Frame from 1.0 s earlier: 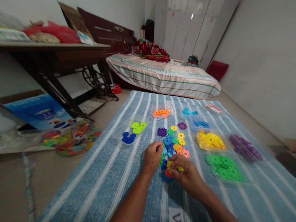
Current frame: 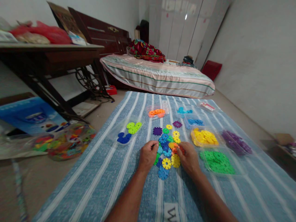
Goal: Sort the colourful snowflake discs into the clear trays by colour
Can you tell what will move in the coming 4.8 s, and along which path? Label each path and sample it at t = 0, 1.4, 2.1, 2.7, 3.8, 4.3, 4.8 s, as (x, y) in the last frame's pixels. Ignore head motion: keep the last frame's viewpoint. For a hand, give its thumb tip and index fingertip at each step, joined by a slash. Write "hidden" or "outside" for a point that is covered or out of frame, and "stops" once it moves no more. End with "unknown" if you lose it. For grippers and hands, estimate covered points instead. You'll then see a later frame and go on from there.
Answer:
yellow snowflake disc: (166, 163) (166, 163) (166, 163) (166, 163) (167, 168) (203, 142) hidden
right hand: (178, 148)/(177, 147) (176, 163)/(175, 156) (179, 159)/(177, 162) (182, 149)/(180, 151) (168, 166)/(169, 166) (197, 139)/(196, 137) (169, 145)/(169, 144)

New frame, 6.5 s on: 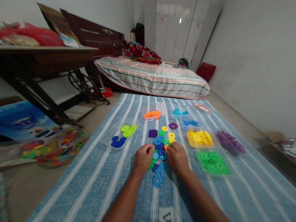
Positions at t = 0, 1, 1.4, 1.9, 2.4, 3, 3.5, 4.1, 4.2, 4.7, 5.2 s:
orange snowflake disc: (172, 157) (172, 157) (172, 159) (171, 156) (155, 111) hidden hidden hidden hidden hidden hidden
orange snowflake disc: hidden hidden hidden hidden (173, 157) (173, 155) (174, 157) (154, 115) hidden hidden hidden
right hand: (167, 150)/(166, 152) (167, 140)/(167, 141) (170, 164)/(170, 157) (172, 155)/(171, 159) (166, 115)/(166, 123) (173, 157)/(175, 156) (174, 156)/(176, 160) (163, 126)/(163, 131) (165, 137)/(164, 139) (170, 156)/(169, 151) (170, 155)/(169, 152)

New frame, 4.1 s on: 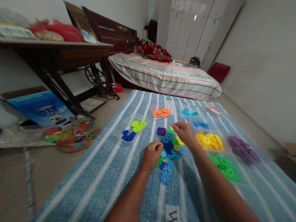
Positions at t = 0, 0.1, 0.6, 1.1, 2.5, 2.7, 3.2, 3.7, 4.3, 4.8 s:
green snowflake disc: hidden hidden hidden hidden (159, 157) (159, 157) (158, 157) (161, 157) (209, 160) hidden
right hand: (173, 124)/(173, 129) (173, 135)/(173, 137) (178, 154)/(177, 149) (178, 153)/(176, 150) (210, 141)/(209, 142) (220, 148)/(221, 151) (158, 162)/(158, 154) (162, 159)/(160, 160) (200, 155)/(199, 153) (159, 159)/(159, 151)

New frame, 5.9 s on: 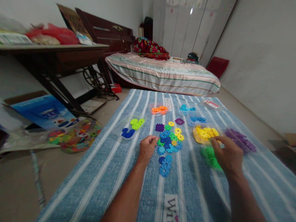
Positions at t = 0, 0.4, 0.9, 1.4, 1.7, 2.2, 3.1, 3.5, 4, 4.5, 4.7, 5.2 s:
light blue snowflake disc: (161, 150) (161, 150) (161, 150) (161, 149) (160, 149) (158, 149) (157, 142) hidden hidden hidden hidden hidden
left hand: (158, 138)/(159, 139) (158, 140)/(160, 140) (160, 144)/(162, 144) (163, 150)/(163, 146) (162, 151)/(162, 149) (160, 149)/(160, 149) (157, 141)/(155, 145) (170, 118)/(167, 119) (167, 118)/(166, 120) (157, 150)/(157, 152) (159, 160)/(162, 160) (162, 164)/(164, 161)
right hand: (213, 138)/(212, 140) (180, 145)/(178, 147) (180, 136)/(178, 137) stops

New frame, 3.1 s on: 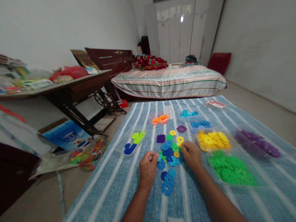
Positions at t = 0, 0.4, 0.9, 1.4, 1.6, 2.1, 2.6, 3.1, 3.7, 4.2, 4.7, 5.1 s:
dark blue snowflake disc: (164, 176) (164, 176) (164, 176) (164, 176) (165, 175) (166, 175) (163, 174) (131, 142) (128, 147) hidden hidden hidden
left hand: (158, 154)/(157, 158) (169, 128)/(167, 130) (166, 129)/(166, 131) (159, 165)/(159, 167) (162, 176)/(165, 175) (166, 180)/(168, 177) (164, 176)/(165, 173) (132, 144)/(133, 141) (124, 142)/(123, 142) (168, 159)/(168, 159) (171, 164)/(171, 161) (168, 165)/(167, 167)

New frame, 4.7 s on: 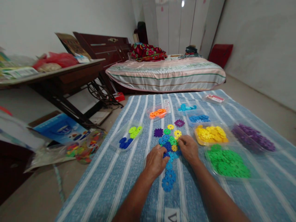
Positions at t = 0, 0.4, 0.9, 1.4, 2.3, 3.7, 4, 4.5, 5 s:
dark blue snowflake disc: (166, 155) (164, 157) (125, 141) hidden hidden hidden hidden hidden hidden
dark blue snowflake disc: hidden (167, 147) (167, 147) (167, 147) (167, 147) (169, 154) (169, 156) (141, 142) (125, 140)
left hand: (167, 158)/(167, 155) (164, 159)/(163, 161) (123, 138)/(124, 140) (142, 141)/(144, 142) (166, 153)/(164, 156) (170, 157)/(171, 155) (170, 160)/(171, 155) (140, 141)/(140, 143) (120, 140)/(122, 140)

